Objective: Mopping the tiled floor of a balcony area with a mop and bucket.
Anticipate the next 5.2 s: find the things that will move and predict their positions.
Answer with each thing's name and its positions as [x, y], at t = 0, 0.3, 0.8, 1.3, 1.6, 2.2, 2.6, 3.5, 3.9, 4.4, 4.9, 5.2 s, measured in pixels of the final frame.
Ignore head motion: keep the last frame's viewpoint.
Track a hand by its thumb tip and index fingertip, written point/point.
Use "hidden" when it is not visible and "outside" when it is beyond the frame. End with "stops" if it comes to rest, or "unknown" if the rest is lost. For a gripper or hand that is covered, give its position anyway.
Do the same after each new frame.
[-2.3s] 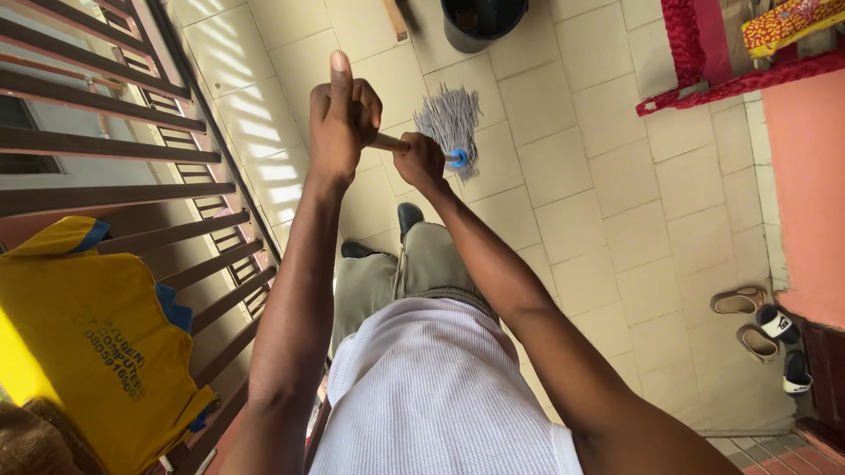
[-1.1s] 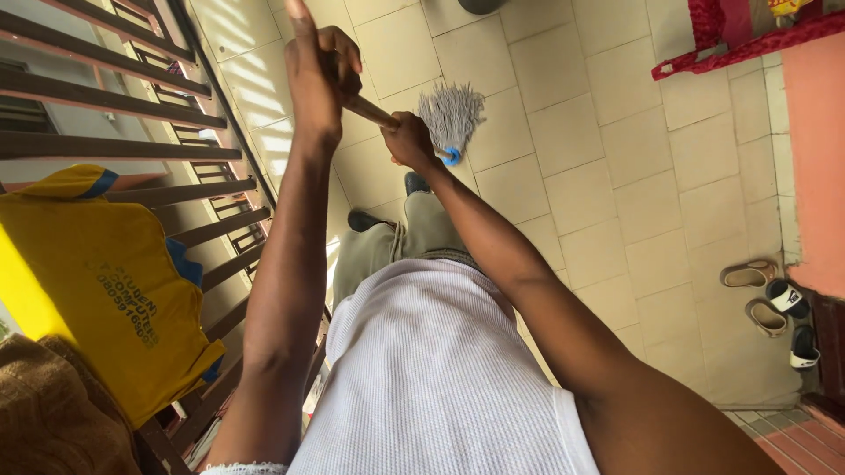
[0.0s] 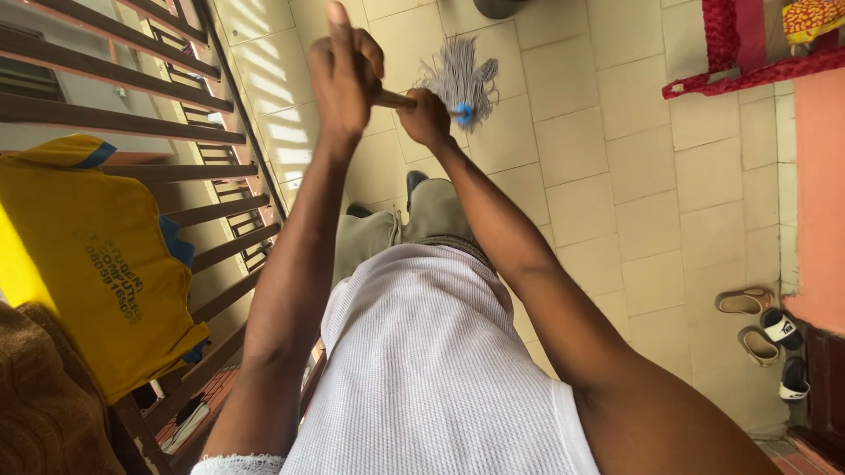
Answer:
grey string mop with wooden handle: [462, 113] [463, 137] [463, 52] [427, 122] [451, 111] [455, 67] [322, 108] [445, 184] [419, 95] [443, 74] [458, 123] [449, 56]
left hand: [333, 12]/[369, 79] outside/[361, 58] [411, 62]/[413, 116] outside/[318, 66] [295, 31]/[352, 89] [284, 140]/[317, 179] [173, 148]/[232, 187] [205, 122]/[263, 154] [311, 109]/[331, 149] [355, 45]/[363, 100] [337, 25]/[359, 87] [397, 64]/[411, 105]
right hand: [397, 103]/[408, 110] [403, 99]/[409, 107] [404, 81]/[421, 91] [357, 108]/[369, 114] [397, 105]/[407, 114] [384, 135]/[389, 132] [292, 151]/[298, 150] [362, 175]/[368, 175] [378, 116]/[388, 120] [388, 96]/[401, 98] [406, 110]/[410, 115] [411, 88]/[420, 92]

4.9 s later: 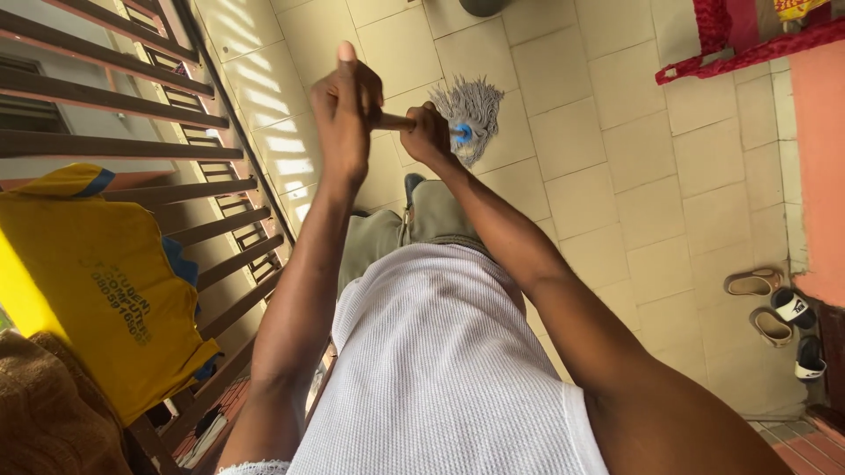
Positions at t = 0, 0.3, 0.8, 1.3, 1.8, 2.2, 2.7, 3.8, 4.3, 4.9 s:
grey string mop with wooden handle: [461, 132] [448, 66] [457, 104] [449, 173] [343, 150] [371, 179] [421, 220] [266, 189] [407, 147] [420, 123]
left hand: [338, 51]/[362, 108] [400, 83]/[415, 121] [354, 69]/[374, 120] [220, 102]/[271, 145] [181, 168]/[241, 196] [182, 174]/[228, 190] [160, 193]/[241, 202] [60, 269]/[120, 244] [173, 193]/[222, 189] [205, 51]/[294, 80]
right hand: [406, 120]/[411, 124] [409, 98]/[419, 102] [402, 119]/[409, 121] [364, 156]/[370, 153] [308, 157]/[317, 160] [317, 176]/[328, 180] [347, 196]/[357, 200] [245, 213]/[256, 205] [333, 178]/[338, 174] [358, 115]/[367, 122]

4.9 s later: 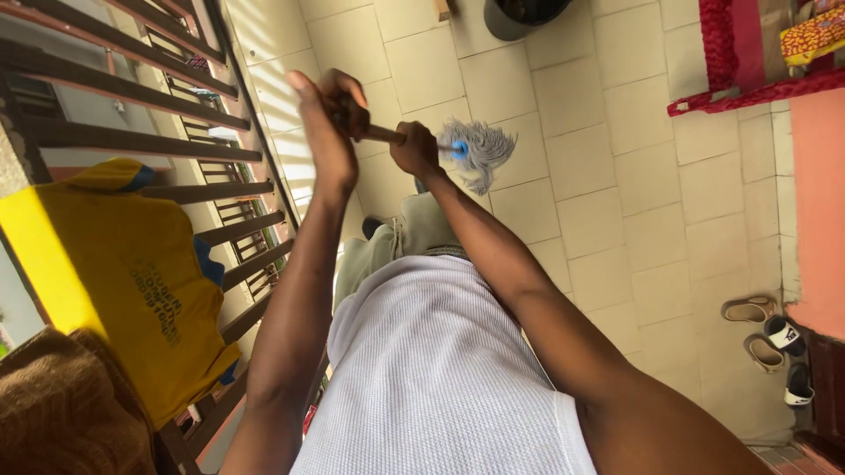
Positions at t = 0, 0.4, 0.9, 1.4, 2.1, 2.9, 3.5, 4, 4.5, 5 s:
grey string mop with wooden handle: [458, 149] [476, 30] [498, 116] [465, 127] [314, 167] [463, 196] [338, 162] [273, 185] [335, 196] [371, 38]
left hand: [289, 81]/[358, 108] [460, 83]/[452, 127] outside/[426, 59] [320, 72]/[350, 121] [234, 193]/[242, 212] [238, 186]/[279, 198] [170, 229]/[235, 239] [219, 214]/[250, 224] [203, 164]/[249, 185] [304, 114]/[325, 142]
right hand: [390, 134]/[398, 142] [434, 94]/[445, 99] [429, 113]/[439, 118] [394, 121]/[402, 129] [284, 195]/[293, 189] [366, 202]/[373, 192] [300, 184]/[305, 184] [272, 231]/[285, 228] [309, 191]/[324, 186] [354, 125]/[355, 115]

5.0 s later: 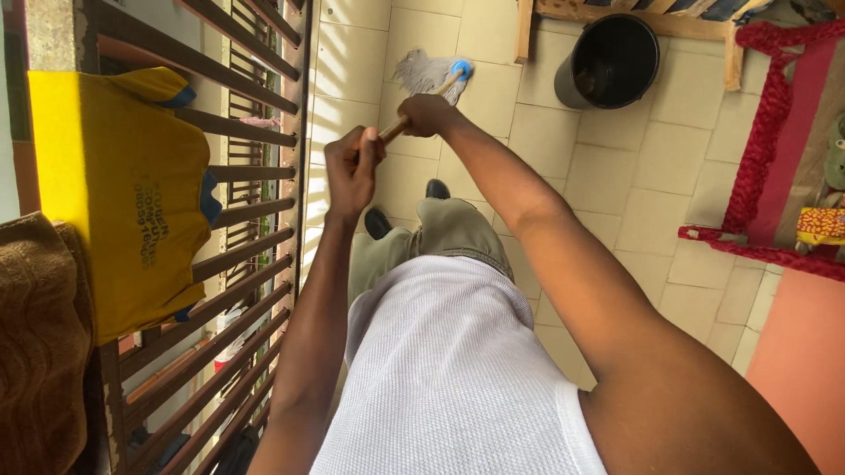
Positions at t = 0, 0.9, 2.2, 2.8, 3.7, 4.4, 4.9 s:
grey string mop with wooden handle: [458, 71] [483, 211] [370, 222] [462, 298] [400, 177] [413, 230] [473, 306]
left hand: [368, 126]/[376, 157] [345, 102]/[358, 143] [184, 197]/[208, 212] [266, 161]/[305, 181] [194, 191]/[260, 219] [146, 178]/[191, 187] [281, 147]/[323, 176]
right hand: [403, 136]/[409, 127] [406, 171]/[418, 167] [300, 216]/[315, 214] [370, 234]/[380, 231] [339, 164]/[345, 168] [307, 200]/[320, 209] [376, 222]/[388, 227]

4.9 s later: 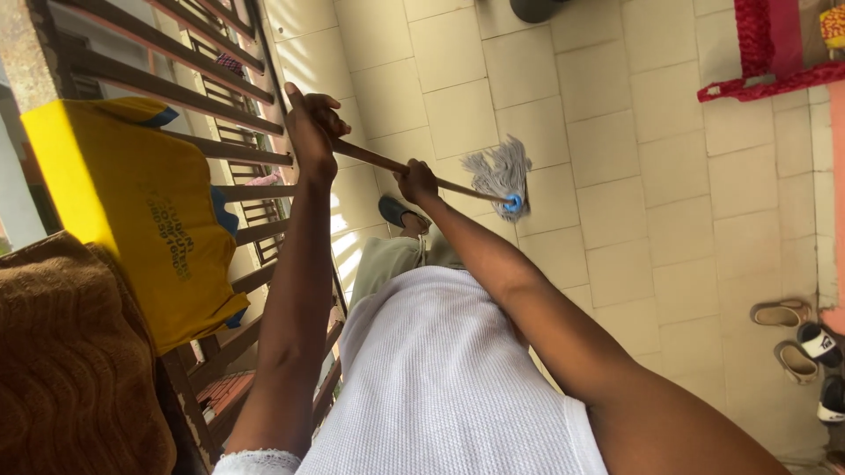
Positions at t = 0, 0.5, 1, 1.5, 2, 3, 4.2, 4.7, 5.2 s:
grey string mop with wooden handle: [511, 202] [495, 198] [442, 123] [457, 176] [512, 229] [370, 131] [505, 174] [364, 161] [277, 185]
left hand: [282, 83]/[327, 107] [380, 43]/[422, 97] [427, 121]/[442, 150] [246, 127]/[284, 125] [277, 106]/[329, 121] [356, 143]/[374, 160] [276, 176]/[337, 184] [177, 183]/[262, 189] [185, 200]/[252, 199]
right hand: [392, 172]/[405, 174] [419, 142]/[424, 161] [393, 117]/[392, 129] [359, 159]/[364, 166] [393, 188]/[402, 190] [345, 149]/[342, 148] [399, 192]/[407, 189] [315, 173]/[324, 174] [267, 202]/[267, 196]

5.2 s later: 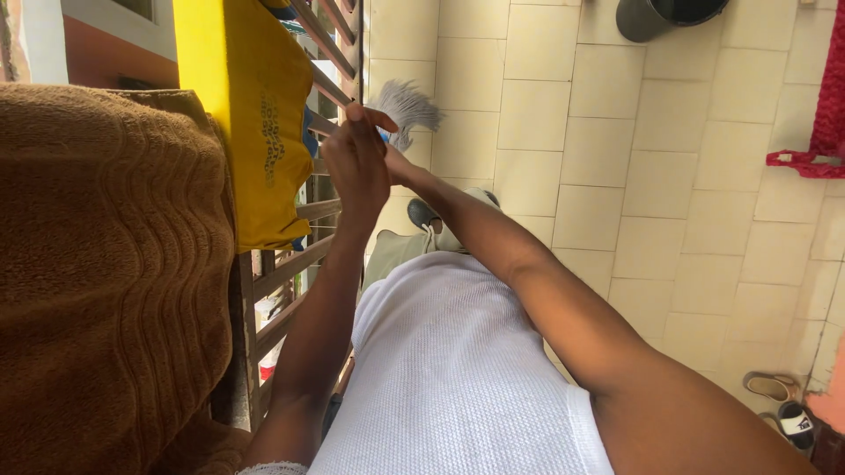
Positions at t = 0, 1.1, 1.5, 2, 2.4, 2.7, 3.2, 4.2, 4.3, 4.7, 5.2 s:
grey string mop with wooden handle: [387, 131] outside outside outside [533, 9] outside outside outside outside outside outside
left hand: [353, 107]/[391, 131] [417, 12]/[449, 25] outside outside outside outside outside outside outside outside outside
right hand: [350, 147]/[348, 142] [430, 73]/[430, 72] [427, 33]/[427, 23] [451, 25]/[458, 23] [436, 11]/[443, 19] outside outside [449, 18]/[460, 15] [443, 21]/[455, 18] outside outside

